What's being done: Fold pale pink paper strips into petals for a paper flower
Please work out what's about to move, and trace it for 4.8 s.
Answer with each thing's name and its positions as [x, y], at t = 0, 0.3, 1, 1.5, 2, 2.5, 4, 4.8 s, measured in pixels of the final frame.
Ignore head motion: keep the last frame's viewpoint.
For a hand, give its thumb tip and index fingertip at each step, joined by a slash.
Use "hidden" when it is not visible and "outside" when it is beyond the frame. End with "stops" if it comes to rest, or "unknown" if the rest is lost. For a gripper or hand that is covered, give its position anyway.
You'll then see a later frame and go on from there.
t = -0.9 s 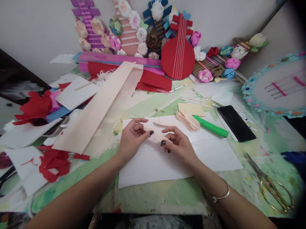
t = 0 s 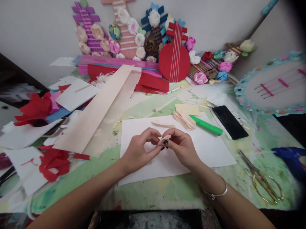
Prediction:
pale pink paper strip: [164, 139] [165, 137] [164, 136] [163, 137] [162, 137] [163, 138] [161, 135] [161, 133]
left hand: [163, 146]/[161, 139] [159, 143]/[160, 144] [158, 140]/[159, 141] [158, 140]/[158, 142] [157, 140]/[157, 142] [157, 139]/[158, 143] [155, 138]/[154, 137] [153, 136]/[154, 138]
right hand: [163, 141]/[165, 140] [164, 140]/[165, 135] [168, 136]/[166, 130] [168, 137]/[169, 136] [169, 135]/[169, 136] [172, 134]/[169, 133] [173, 134]/[171, 133] [174, 134]/[172, 132]

